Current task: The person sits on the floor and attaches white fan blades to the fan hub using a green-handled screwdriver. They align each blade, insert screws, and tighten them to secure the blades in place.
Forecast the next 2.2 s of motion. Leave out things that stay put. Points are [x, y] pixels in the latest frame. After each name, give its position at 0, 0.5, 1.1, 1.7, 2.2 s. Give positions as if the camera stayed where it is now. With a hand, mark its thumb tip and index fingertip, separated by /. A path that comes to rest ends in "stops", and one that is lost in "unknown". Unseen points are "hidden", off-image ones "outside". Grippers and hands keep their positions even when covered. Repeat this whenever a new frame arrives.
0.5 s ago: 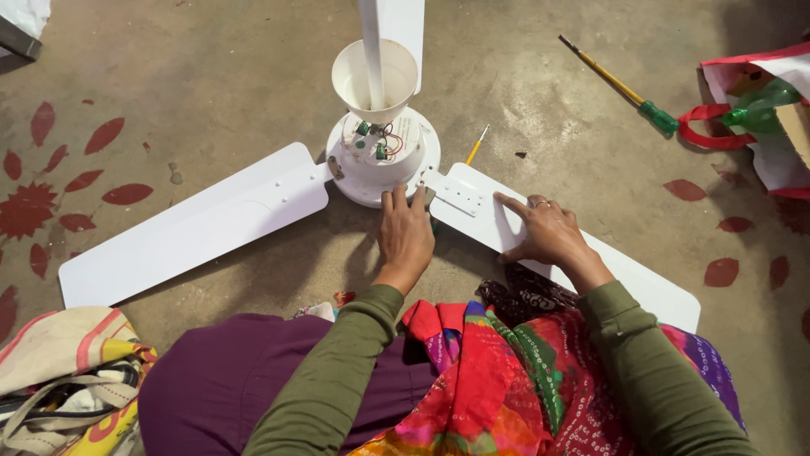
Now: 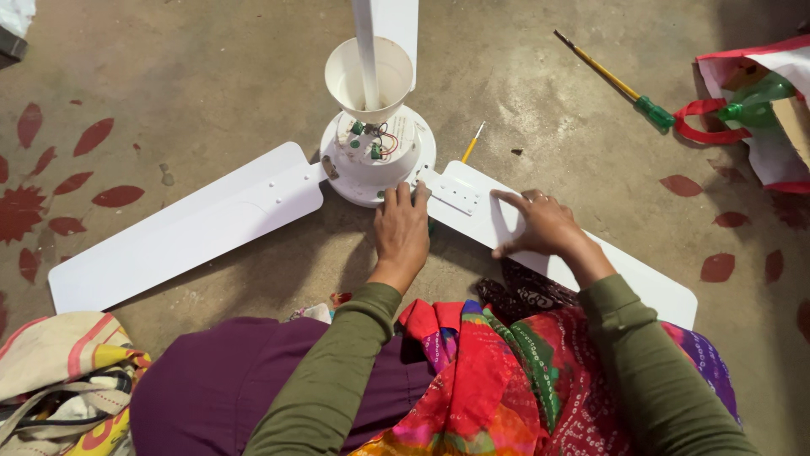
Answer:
small dark screw: [516, 152] [516, 152] [517, 150] [425, 166] hidden
right hand: [498, 257]/[497, 191] [533, 156]/[526, 145] [521, 148]/[520, 146] [436, 169]/[431, 161] [430, 174]/[429, 170]

